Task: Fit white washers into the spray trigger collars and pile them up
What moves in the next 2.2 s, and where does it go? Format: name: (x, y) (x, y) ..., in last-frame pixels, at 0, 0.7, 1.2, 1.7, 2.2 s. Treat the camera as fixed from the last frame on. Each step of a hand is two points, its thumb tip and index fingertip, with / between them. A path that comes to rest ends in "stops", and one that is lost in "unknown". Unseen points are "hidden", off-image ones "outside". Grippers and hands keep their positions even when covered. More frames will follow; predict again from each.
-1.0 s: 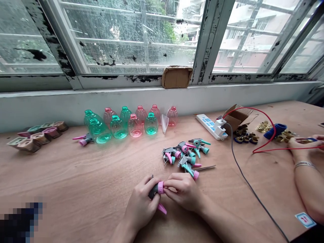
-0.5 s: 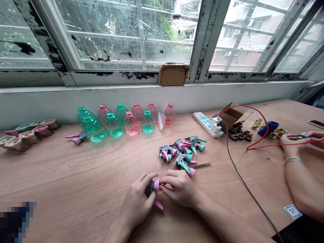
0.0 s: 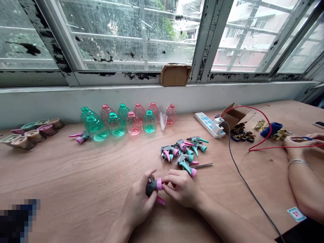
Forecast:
gray spray trigger with pink collar and lever: (154, 186) (157, 181) (184, 153) (181, 153) (181, 153)
left hand: (152, 188)/(157, 170) (155, 187)/(156, 168) (154, 181)/(154, 169) (149, 183)/(153, 177) (151, 185)/(154, 177)
right hand: (163, 184)/(160, 185) (166, 182)/(161, 171) (185, 151)/(184, 143) (159, 196)/(152, 187) (161, 192)/(155, 181)

